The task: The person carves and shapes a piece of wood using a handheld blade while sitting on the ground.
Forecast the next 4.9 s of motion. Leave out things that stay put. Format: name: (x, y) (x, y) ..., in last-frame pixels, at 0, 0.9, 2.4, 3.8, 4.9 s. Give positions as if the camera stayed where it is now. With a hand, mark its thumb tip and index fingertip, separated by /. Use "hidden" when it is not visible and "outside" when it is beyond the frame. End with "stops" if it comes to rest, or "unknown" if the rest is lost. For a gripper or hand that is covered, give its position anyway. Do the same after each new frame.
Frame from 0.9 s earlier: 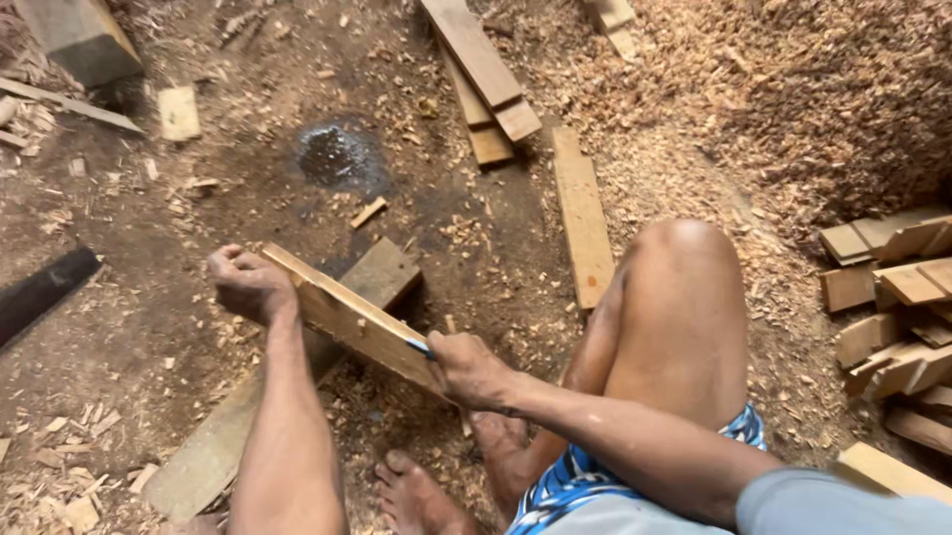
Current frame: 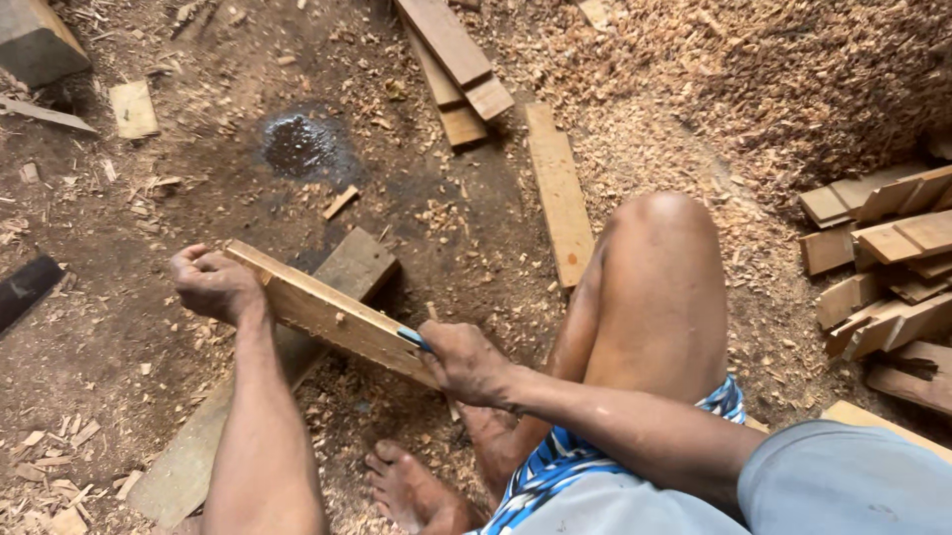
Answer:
wooden plank being carved: (332, 315) (332, 314) (417, 381) (430, 275) (395, 272)
blue-handled blade: (408, 336) (374, 319) (495, 349) (402, 263) (447, 364)
left hand: (198, 263)/(208, 252) (192, 262)/(204, 251) (298, 309)/(293, 260) (322, 226)/(350, 205) (156, 204)/(195, 195)
right hand: (423, 351)/(430, 347) (391, 333)/(397, 330) (546, 387)/(520, 377) (448, 327)/(454, 333) (485, 404)/(486, 406)

